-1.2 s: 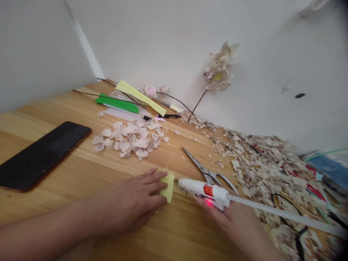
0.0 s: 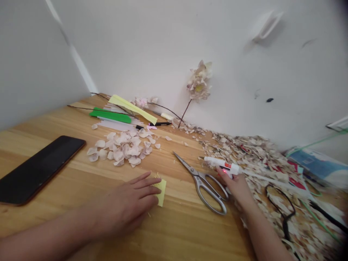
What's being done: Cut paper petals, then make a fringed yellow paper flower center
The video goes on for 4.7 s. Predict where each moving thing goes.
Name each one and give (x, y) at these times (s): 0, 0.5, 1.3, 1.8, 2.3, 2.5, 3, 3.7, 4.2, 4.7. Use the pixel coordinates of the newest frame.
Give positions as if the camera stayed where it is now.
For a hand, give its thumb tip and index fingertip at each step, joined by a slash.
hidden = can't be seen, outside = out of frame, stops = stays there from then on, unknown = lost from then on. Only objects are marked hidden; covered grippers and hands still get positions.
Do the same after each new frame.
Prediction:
left hand: (147, 207)/(162, 208) (151, 186)/(160, 187) (155, 186)/(164, 186) (156, 184)/(162, 184) (154, 186)/(162, 181) (152, 186)/(161, 182) (157, 203)/(155, 207) (157, 200)/(158, 205) stops
right hand: (217, 168)/(216, 171) (230, 195)/(242, 206) (175, 191)/(168, 192) (175, 191)/(169, 193) (170, 187)/(170, 183) (174, 187)/(170, 183) (164, 206)/(164, 208) (168, 203)/(165, 204) stops

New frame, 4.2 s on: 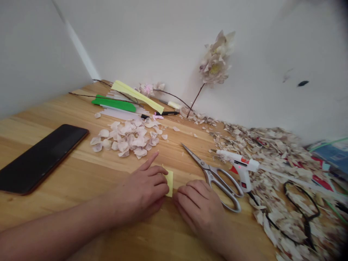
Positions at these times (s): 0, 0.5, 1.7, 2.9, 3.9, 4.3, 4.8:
fringed yellow paper strip: (170, 183) (170, 183) (170, 180) (169, 179) (169, 180) (169, 181) (171, 176)
left hand: (165, 195)/(165, 198) (165, 194)/(164, 198) (167, 192)/(167, 196) (170, 191)/(170, 195) (169, 190)/(170, 194) (168, 189)/(167, 192) (170, 186)/(168, 189)
right hand: (176, 198)/(173, 200) (176, 198)/(172, 199) (176, 193)/(174, 197) (176, 190)/(183, 186) (180, 188)/(180, 186) (179, 192)/(171, 195) (175, 189)/(171, 191)

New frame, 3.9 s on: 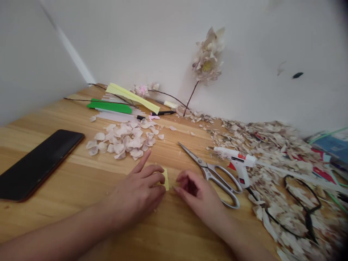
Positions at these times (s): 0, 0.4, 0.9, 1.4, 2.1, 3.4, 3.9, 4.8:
left hand: (165, 190)/(167, 193) (164, 189)/(164, 192) (166, 186)/(165, 189) (164, 185)/(165, 190) (163, 187)/(162, 186) (161, 188)/(168, 191) (162, 182)/(165, 187) (162, 182)/(164, 186)
right hand: (177, 187)/(177, 186) (175, 192)/(168, 194) (171, 188)/(168, 191) (173, 189)/(170, 191) (172, 187)/(171, 189) (172, 187)/(166, 189) (171, 185)/(167, 188) (172, 184)/(170, 186)

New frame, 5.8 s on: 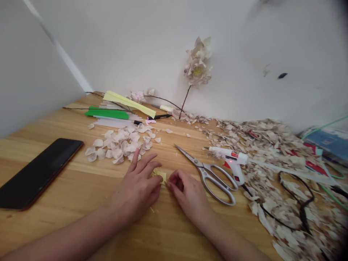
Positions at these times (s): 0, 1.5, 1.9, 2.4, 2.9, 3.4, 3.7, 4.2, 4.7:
fringed yellow paper strip: (160, 177) (158, 189) (156, 189) (157, 189) (157, 189) (164, 166) (161, 169) (160, 172) (158, 173)
left hand: (159, 182)/(160, 185) (154, 191)/(154, 199) (154, 192)/(155, 192) (152, 198)/(156, 192) (153, 192)/(153, 195) (158, 179)/(162, 176) (164, 182)/(166, 176) (164, 182)/(159, 183) (158, 180)/(153, 187)
right hand: (169, 182)/(170, 183) (166, 193)/(163, 195) (164, 192)/(162, 195) (163, 191)/(163, 192) (162, 195)/(160, 198) (174, 175)/(170, 177) (171, 181)/(165, 182) (167, 184)/(162, 189) (178, 179)/(175, 187)

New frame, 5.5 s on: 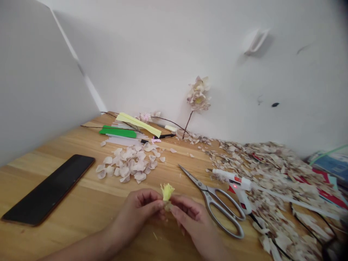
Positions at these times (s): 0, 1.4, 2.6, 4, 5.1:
fringed yellow paper strip: (167, 193) (146, 170) (154, 179) (152, 180) (145, 179)
left hand: (168, 202)/(164, 211) (151, 177)/(145, 179) (154, 185)/(152, 190) (153, 184)/(140, 177) (146, 182)/(148, 184)
right hand: (171, 207)/(166, 202) (203, 178)/(205, 185) (187, 196)/(190, 204) (194, 194)/(190, 193) (217, 207)/(213, 201)

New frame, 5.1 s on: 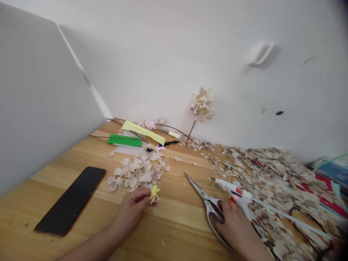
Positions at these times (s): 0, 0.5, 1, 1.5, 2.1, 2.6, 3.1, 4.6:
fringed yellow paper strip: (154, 193) (153, 184) (155, 187) (178, 207) (170, 214) (153, 195) (160, 206) (159, 207)
silver scissors: (205, 196) (200, 205) (200, 196) (200, 199) (194, 206) (192, 209) (189, 216) (194, 220)
left hand: (155, 196)/(157, 197) (152, 190)/(155, 189) (158, 195)/(159, 192) (181, 218)/(188, 210) (173, 210)/(178, 214) (161, 196)/(163, 191) (157, 217)/(167, 214) (165, 213)/(168, 219)
right hand: (220, 215)/(217, 209) (193, 218)/(198, 203) (185, 210)/(186, 209) (178, 219)/(185, 219) (177, 225)/(182, 217) (200, 240)/(198, 204) (199, 243)/(195, 206) (206, 231)/(210, 227)

